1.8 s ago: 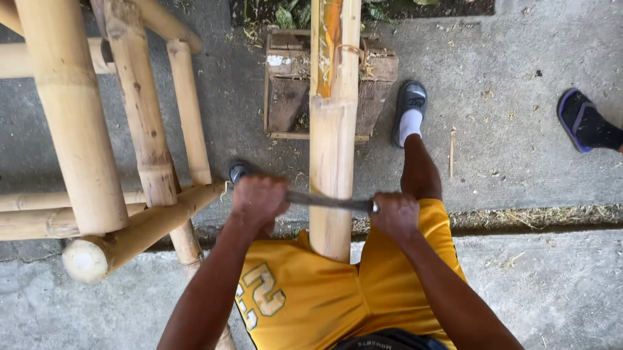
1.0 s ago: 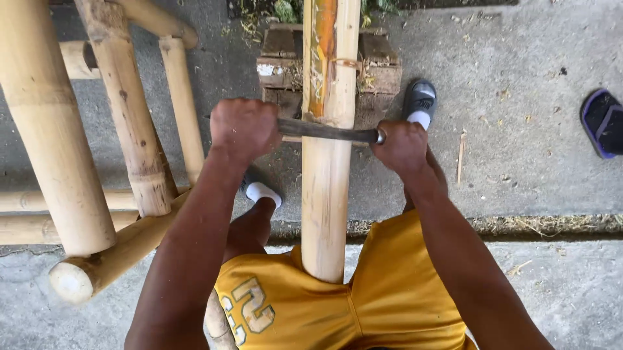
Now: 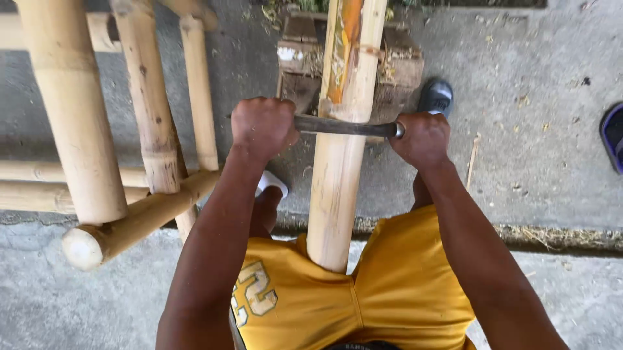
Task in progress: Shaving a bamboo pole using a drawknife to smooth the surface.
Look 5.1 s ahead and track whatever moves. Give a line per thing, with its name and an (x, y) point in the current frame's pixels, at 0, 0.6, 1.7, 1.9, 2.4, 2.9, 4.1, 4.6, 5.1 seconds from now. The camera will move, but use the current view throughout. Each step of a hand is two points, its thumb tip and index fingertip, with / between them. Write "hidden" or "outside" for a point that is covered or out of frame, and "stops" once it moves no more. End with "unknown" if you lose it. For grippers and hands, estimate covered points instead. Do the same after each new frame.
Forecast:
long dark steel knife: (341, 126) (349, 118) (347, 147) (345, 155) (342, 202) (355, 151) (344, 199) (346, 219) (358, 114)
left hand: (283, 130)/(279, 123) (324, 122)/(298, 113) (325, 152)/(301, 146) (324, 162)/(301, 155) (321, 209)/(299, 205) (333, 159)/(305, 155) (322, 208)/(299, 204) (325, 229)/(303, 224) (333, 122)/(308, 118)
right hand: (391, 127)/(401, 133) (359, 126)/(376, 127) (358, 155)/(378, 157) (357, 163)/(377, 164) (353, 210)/(371, 212) (367, 159)/(383, 164) (356, 205)/(375, 202) (359, 226)/(378, 223) (369, 123)/(389, 124)

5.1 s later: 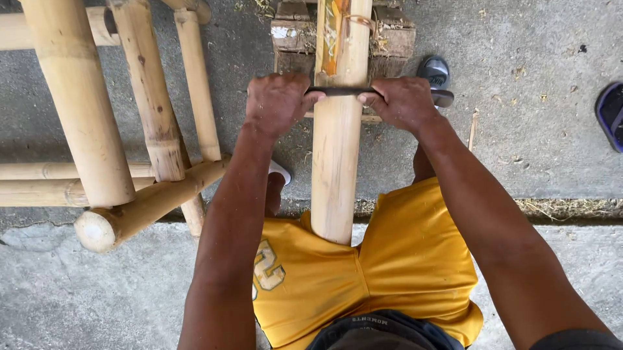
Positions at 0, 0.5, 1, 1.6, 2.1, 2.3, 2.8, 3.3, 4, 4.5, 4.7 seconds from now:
long dark steel knife: (348, 90) (344, 154) (338, 201) (348, 149) (349, 144) (347, 166) (342, 206) (348, 74) outside (357, 96) (355, 108)
left hand: (324, 98)/(299, 97) (321, 162)/(297, 159) (317, 210)/(296, 206) (323, 158)/(298, 159) (323, 150)/(304, 141) (323, 170)/(303, 165) (322, 212)/(303, 206) (323, 77)/(302, 71) outside (300, 101)/(298, 85) (302, 102)/(297, 97)
right hand: (358, 99)/(378, 100) (354, 162)/(372, 159) (351, 208)/(366, 208) (359, 155)/(378, 158) (357, 152)/(378, 150) (356, 173)/(373, 171) (355, 213)/(374, 213) (361, 85)/(383, 85) outside (397, 111)/(406, 92) (402, 109)/(402, 106)

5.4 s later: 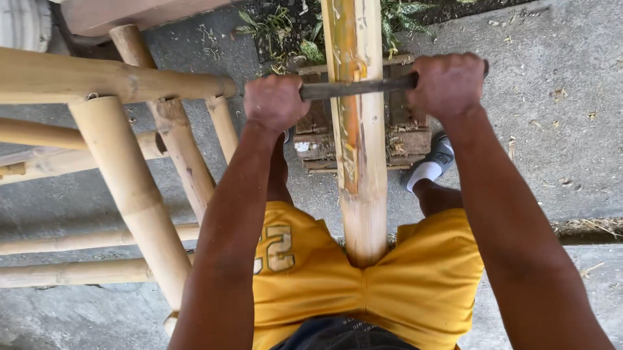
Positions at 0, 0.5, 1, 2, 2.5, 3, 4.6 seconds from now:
long dark steel knife: (360, 87) outside outside (362, 99) (358, 67) (354, 33) hidden
left hand: (307, 97)/(295, 95) outside (293, 4)/outside (306, 108)/(296, 109) (290, 5)/(283, 1) (290, 41)/(285, 42) (287, 4)/(283, 7)

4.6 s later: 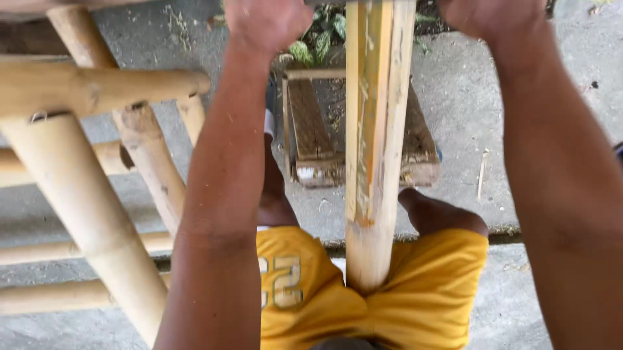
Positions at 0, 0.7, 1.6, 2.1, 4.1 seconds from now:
long dark steel knife: hidden (391, 207) (378, 81) (370, 0) outside
left hand: (302, 29)/(296, 31) (327, 201)/(319, 205) (305, 59)/(288, 60) unknown
right hand: (432, 27)/(460, 30) (445, 204)/(463, 222) (444, 55)/(482, 72) (440, 19)/(466, 23) outside

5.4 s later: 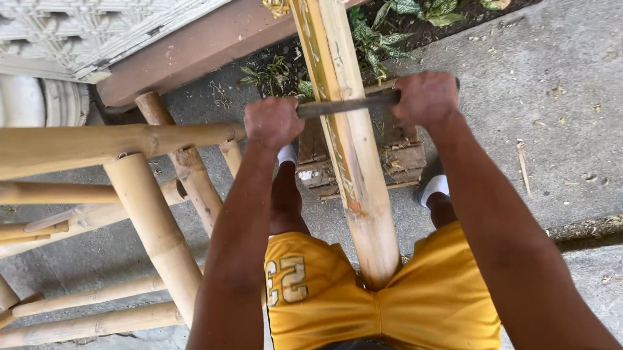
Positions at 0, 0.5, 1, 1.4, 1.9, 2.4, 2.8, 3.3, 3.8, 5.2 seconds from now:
long dark steel knife: (350, 104) (324, 16) (349, 83) (369, 138) (398, 251) (419, 223) (433, 224) (402, 205) (373, 217) (351, 204)
partly shaved bamboo pole with an orange strip: (351, 148) (351, 148) (351, 148) (351, 148) (351, 148) (361, 146) (350, 167) (344, 137) (344, 164) (323, 168)
left hand: (300, 115)/(292, 115) (271, 26)/(265, 27) unknown
right hand: (391, 102)/(407, 105) (380, 25)/(394, 30) unknown

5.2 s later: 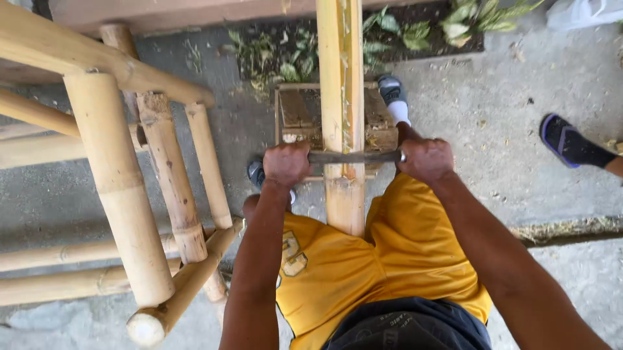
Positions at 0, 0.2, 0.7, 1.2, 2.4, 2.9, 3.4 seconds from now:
long dark steel knife: (355, 157) (353, 131) (338, 36) hidden (341, 101) (335, 65) (330, 31)
left hand: (306, 155)/(302, 150) (304, 132)/(298, 130) (286, 41)/(279, 41) (282, 14)/(273, 19) (295, 108)/(285, 107) (280, 37)/(275, 31) unknown
right hand: (401, 148)/(410, 152) (398, 124)/(402, 122) (381, 26)/(399, 33) outside (382, 98)/(400, 100) (381, 10)/(383, 13) (376, 17)/(389, 21)

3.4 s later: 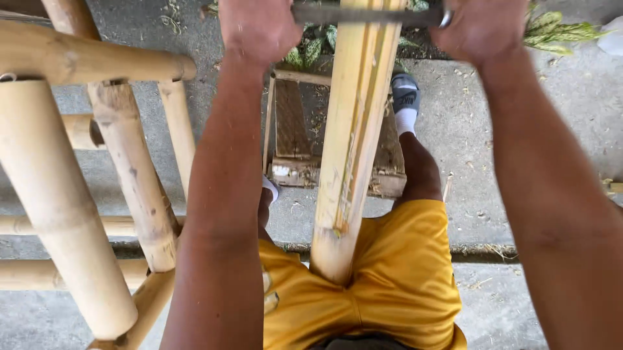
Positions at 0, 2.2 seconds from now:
long dark steel knife: (370, 16) (360, 4)
right hand: (441, 12)/(456, 21) (422, 13)/(452, 26)

